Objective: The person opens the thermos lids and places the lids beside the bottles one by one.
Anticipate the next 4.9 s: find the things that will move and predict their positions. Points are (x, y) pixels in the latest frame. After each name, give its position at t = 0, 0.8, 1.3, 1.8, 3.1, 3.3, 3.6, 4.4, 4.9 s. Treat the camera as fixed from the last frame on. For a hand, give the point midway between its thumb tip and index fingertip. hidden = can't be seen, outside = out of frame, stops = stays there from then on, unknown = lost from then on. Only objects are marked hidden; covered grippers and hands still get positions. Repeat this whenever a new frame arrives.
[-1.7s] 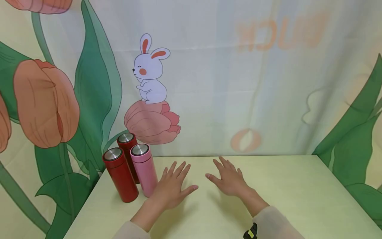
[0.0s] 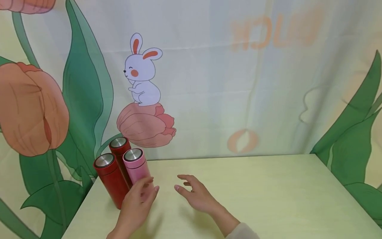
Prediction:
pink thermos bottle: (138, 172) (138, 172) (138, 172) (140, 175) (143, 175) (145, 175) (146, 174) (148, 174) (153, 175)
pink thermos lid with steel top: (134, 156) (134, 156) (134, 156) (134, 157) (138, 155) (140, 155) (140, 153) (143, 154) (148, 155)
left hand: (157, 175) (141, 178) (139, 176) (139, 173) (142, 171) (144, 171) (145, 169) (149, 167) (154, 167)
right hand: (174, 174) (167, 177) (160, 178) (156, 176) (152, 177) (154, 175) (157, 173) (159, 172) (160, 170)

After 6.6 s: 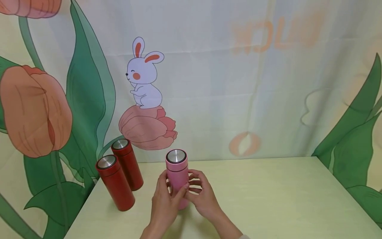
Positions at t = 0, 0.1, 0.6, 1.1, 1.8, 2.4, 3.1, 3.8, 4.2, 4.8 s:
pink thermos bottle: (178, 179) (179, 179) (188, 180) (194, 179) (201, 178) (208, 179) (212, 178) stops
pink thermos lid with steel top: (177, 158) (178, 158) (187, 160) (194, 158) (201, 157) (207, 159) (212, 158) (214, 159) stops
left hand: (176, 170) (177, 170) (184, 172) (190, 170) (196, 170) (203, 170) (208, 169) stops
right hand: (180, 173) (181, 173) (188, 175) (194, 175) (200, 174) (206, 175) (211, 174) stops

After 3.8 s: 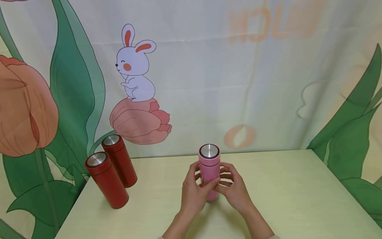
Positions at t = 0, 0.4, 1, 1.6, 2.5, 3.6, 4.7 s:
right hand: (208, 168) (207, 168) (206, 169) (205, 169) (205, 170) (211, 170) (209, 158)

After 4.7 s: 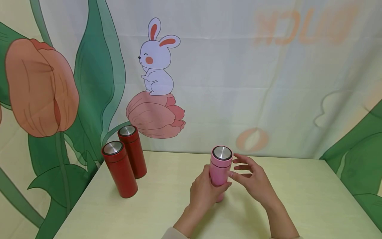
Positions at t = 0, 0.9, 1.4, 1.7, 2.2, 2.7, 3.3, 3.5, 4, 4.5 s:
right hand: (222, 158) (217, 152) (212, 150) stops

